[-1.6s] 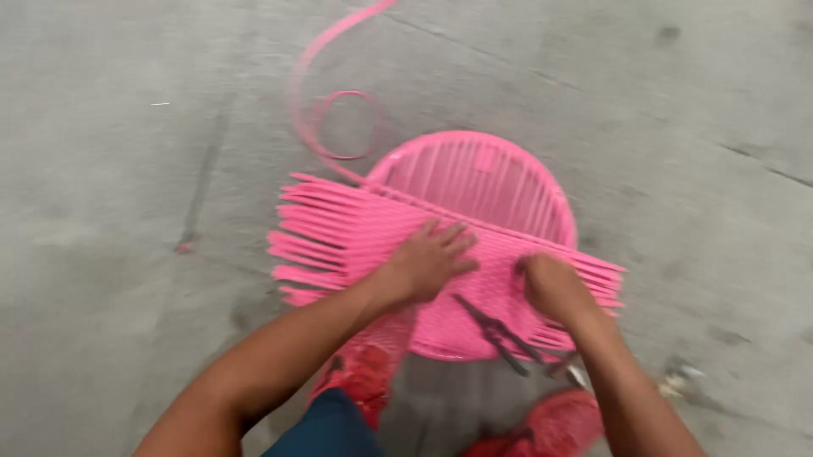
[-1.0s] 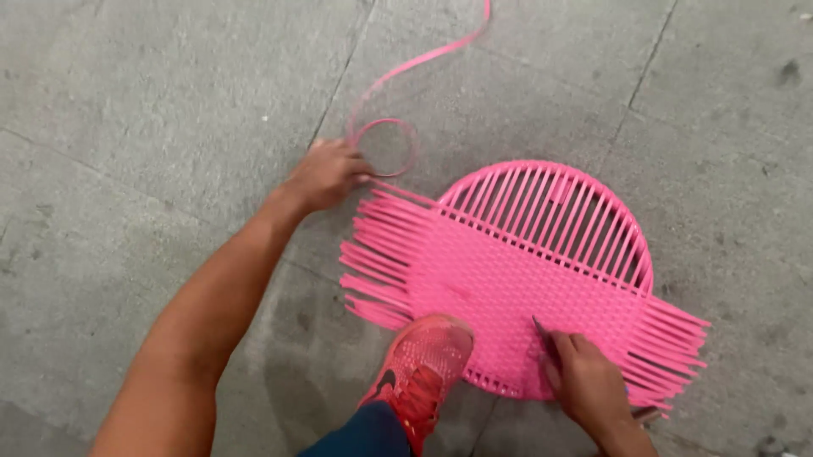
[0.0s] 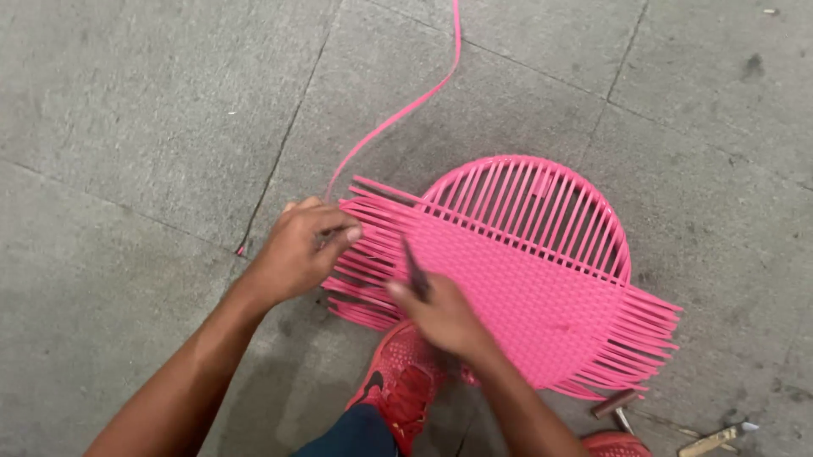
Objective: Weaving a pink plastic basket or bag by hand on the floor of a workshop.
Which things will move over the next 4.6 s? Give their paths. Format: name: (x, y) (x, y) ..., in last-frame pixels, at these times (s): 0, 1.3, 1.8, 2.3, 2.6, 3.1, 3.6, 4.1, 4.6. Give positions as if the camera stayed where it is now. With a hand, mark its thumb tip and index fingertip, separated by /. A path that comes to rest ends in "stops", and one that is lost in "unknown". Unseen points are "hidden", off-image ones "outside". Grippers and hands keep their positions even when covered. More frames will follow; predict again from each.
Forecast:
black-handled snips: (418, 279) (530, 346) stops
long pink plastic strip: (356, 150) (145, 112) (336, 132) (393, 202) (328, 261) (297, 139) (288, 160) (289, 174) (287, 186)
blue-handled metal weaving pick: hidden outside (652, 333) (489, 290) (394, 265) (504, 214) (443, 216) (468, 210) (526, 232)
left hand: (360, 235)/(358, 235) (111, 273)/(128, 245) (338, 225)/(345, 191) (439, 249)/(436, 252) (303, 69)/(322, 43) (410, 199)/(413, 198) (405, 195)/(408, 193) (418, 201)/(409, 197) (423, 200)/(420, 196)
right hand: (392, 287)/(410, 312) (804, 316)/(776, 315) (587, 267)/(558, 273) (356, 314)/(355, 314) (398, 305)/(397, 279) (457, 212)/(462, 211) (445, 217)/(449, 227) (469, 216)/(477, 225) (483, 215)/(497, 227)

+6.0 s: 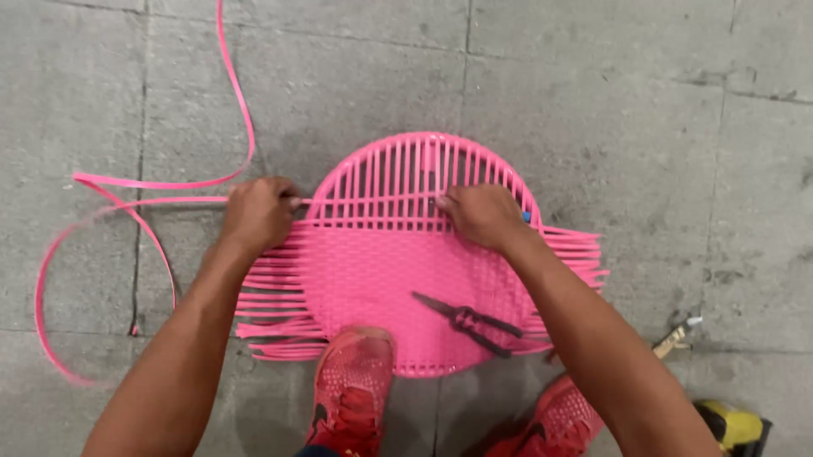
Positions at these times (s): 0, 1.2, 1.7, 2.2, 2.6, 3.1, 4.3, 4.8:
long pink plastic strip: (178, 201) (194, 218) (190, 217) (194, 202) (196, 210) (190, 209) (186, 203) (189, 223)
blue-handled metal weaving pick: (485, 209) (562, 204) (572, 222) (561, 231) (580, 192) (605, 230) (553, 210) (557, 208)
left hand: (291, 203)/(291, 199) (301, 212)/(299, 203) (296, 214)/(289, 206) (292, 207)/(285, 200) (304, 214)/(297, 204) (296, 210)/(290, 201) (287, 211)/(282, 200) (297, 214)/(287, 205)
right hand: (448, 204)/(462, 211) (508, 183)/(527, 191) (518, 210)/(536, 211) (523, 216)/(538, 226) (522, 189)/(549, 200) (555, 218)/(560, 218) (519, 210)/(545, 228) (536, 217)/(551, 221)

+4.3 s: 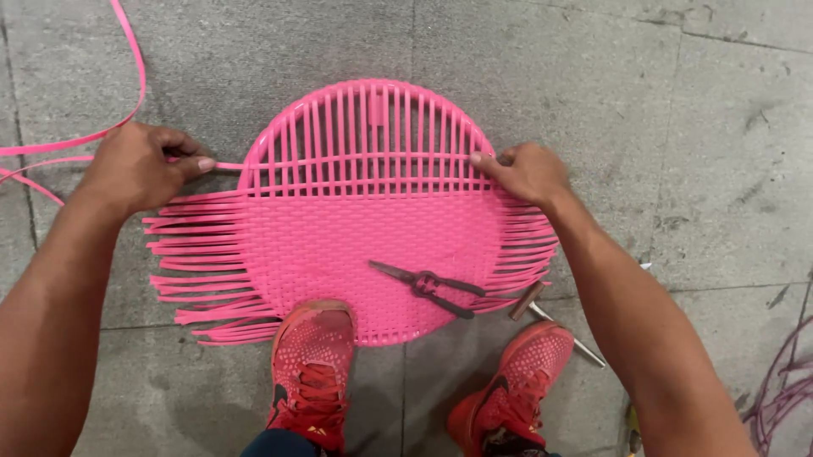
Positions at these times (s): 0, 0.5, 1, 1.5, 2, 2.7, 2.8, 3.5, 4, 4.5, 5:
long pink plastic strip: (63, 160) (74, 186) (67, 194) (81, 180) (104, 176) (104, 147) (103, 157) (72, 173) (63, 176) (65, 165) (79, 160)
blue-handled metal weaving pick: (511, 159) (514, 156) (574, 139) (578, 143) (472, 144) (423, 124) (397, 139) (347, 152) (343, 165) (346, 170) (379, 180)
left hand: (209, 167)/(202, 155) (223, 171)/(210, 160) (208, 163)/(199, 152) (226, 161)/(218, 148) (394, 182)/(413, 147) (398, 212)/(416, 174) (392, 231)/(408, 169) (278, 160)/(282, 157) (258, 172)/(280, 165) (217, 182)/(204, 177) (257, 180)/(265, 167)
right hand: (476, 159)/(502, 178) (493, 167)/(508, 170) (558, 154)/(570, 144) (556, 135)/(541, 122) (468, 157)/(455, 158) (413, 141)/(375, 135) (385, 148)/(350, 136) (352, 165)/(331, 160) (358, 177)/(334, 166) stops

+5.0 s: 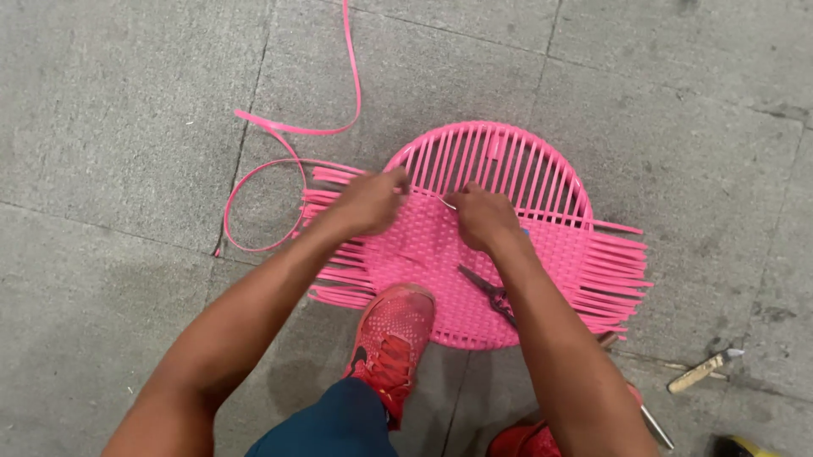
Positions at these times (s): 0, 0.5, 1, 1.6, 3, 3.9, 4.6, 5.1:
long pink plastic strip: (286, 160) (287, 156) (288, 156) (285, 161) (285, 163) (291, 173) (304, 177) (306, 176)
blue-handled metal weaving pick: (483, 217) (469, 214) (449, 201) (439, 199) (475, 195) (457, 218) (635, 239) (672, 249)
left hand: (390, 196)/(397, 189) (384, 182)/(397, 183) (385, 194)/(379, 188) (390, 196)/(391, 194) (387, 188)/(409, 174) (387, 182)/(403, 185) stops
right hand: (469, 210)/(448, 198) (440, 206)/(446, 196) (425, 204)/(426, 207) (413, 199)/(419, 194) (452, 196)/(441, 191) (448, 220)/(440, 204) (618, 243)/(618, 239) (616, 246)/(632, 242)

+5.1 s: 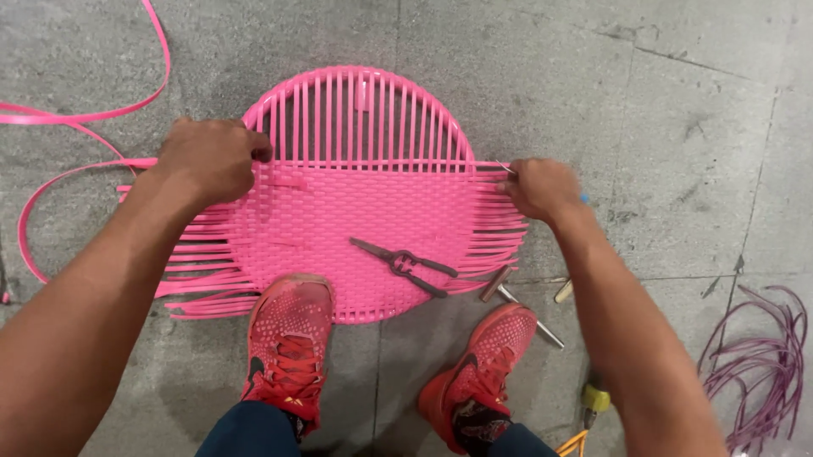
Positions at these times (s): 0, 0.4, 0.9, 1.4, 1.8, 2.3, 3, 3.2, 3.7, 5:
black-handled snips: (403, 263) (403, 263) (403, 263) (403, 263) (403, 263) (403, 263) (403, 263) (403, 263) (403, 263) (354, 292)
long pink plastic strip: (108, 164) (109, 165) (114, 161) (113, 159) (121, 156) (122, 160) (102, 150) (109, 155) (112, 148) (40, 161)
blue-handled metal weaving pick: (544, 183) (515, 171) (483, 170) (476, 171) (506, 180) (492, 185) (495, 165) (491, 161) (472, 139) (461, 275)
left hand: (235, 169)/(264, 156) (237, 171)/(267, 156) (243, 170)/(269, 154) (245, 167)/(271, 152) (263, 161)/(282, 154) (455, 203)/(432, 187) (425, 181)/(411, 189) (423, 180)/(408, 189) (406, 153)/(416, 143) (195, 153)/(212, 137)
right hand: (498, 188)/(511, 182) (483, 185)/(484, 182) (476, 179)/(486, 179) (466, 179)/(477, 179) (482, 187)/(490, 187) (467, 179)/(476, 178) (470, 177)/(482, 175) (466, 176)/(484, 175) (475, 159)/(462, 152) (382, 283)/(395, 239)

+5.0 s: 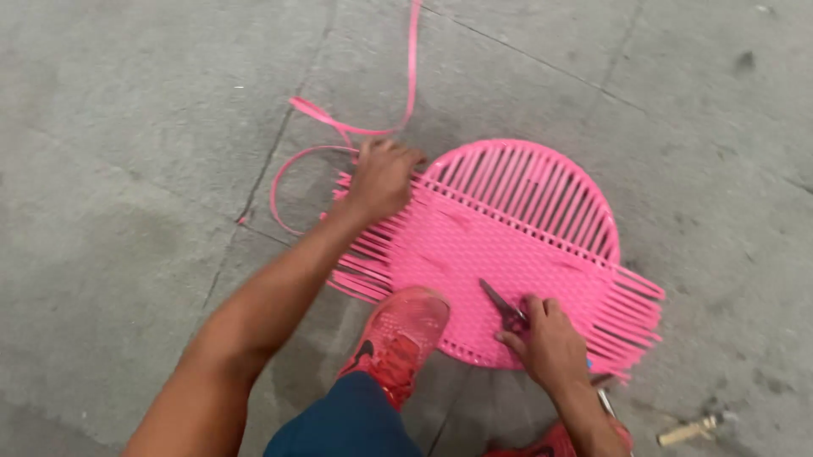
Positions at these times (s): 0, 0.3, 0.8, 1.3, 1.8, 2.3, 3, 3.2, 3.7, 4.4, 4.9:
black-handled snips: (512, 317) (507, 325) (365, 232) (526, 300) (544, 305) stops
long pink plastic strip: (324, 149) (346, 135) (346, 137) (319, 110) (325, 102) (319, 96) (352, 88) (352, 89) (350, 82) (372, 91) (377, 73)
blue-handled metal weaving pick: (582, 361) (534, 370) (375, 276) (550, 343) (510, 225) (499, 195) (553, 218) (509, 202) (546, 213) (584, 234) (594, 227)
left hand: (409, 174)/(423, 167) (380, 159)/(376, 165) (347, 180)/(340, 182) (272, 125)/(281, 113) (421, 152)/(423, 150) (421, 163)/(415, 159) (446, 168)/(436, 162) (426, 166)/(422, 164) (411, 159)/(412, 156) (432, 163)/(432, 162) (424, 158)/(421, 157)
right hand: (501, 333)/(527, 300) (492, 334)/(490, 315) (361, 227)/(351, 232) (506, 310)/(525, 309) (504, 221)/(513, 227) (461, 180)/(469, 190) (496, 195)/(503, 201) (492, 194)/(503, 206) (507, 196)/(509, 203) (522, 199)/(534, 210) (552, 209)/(562, 225)

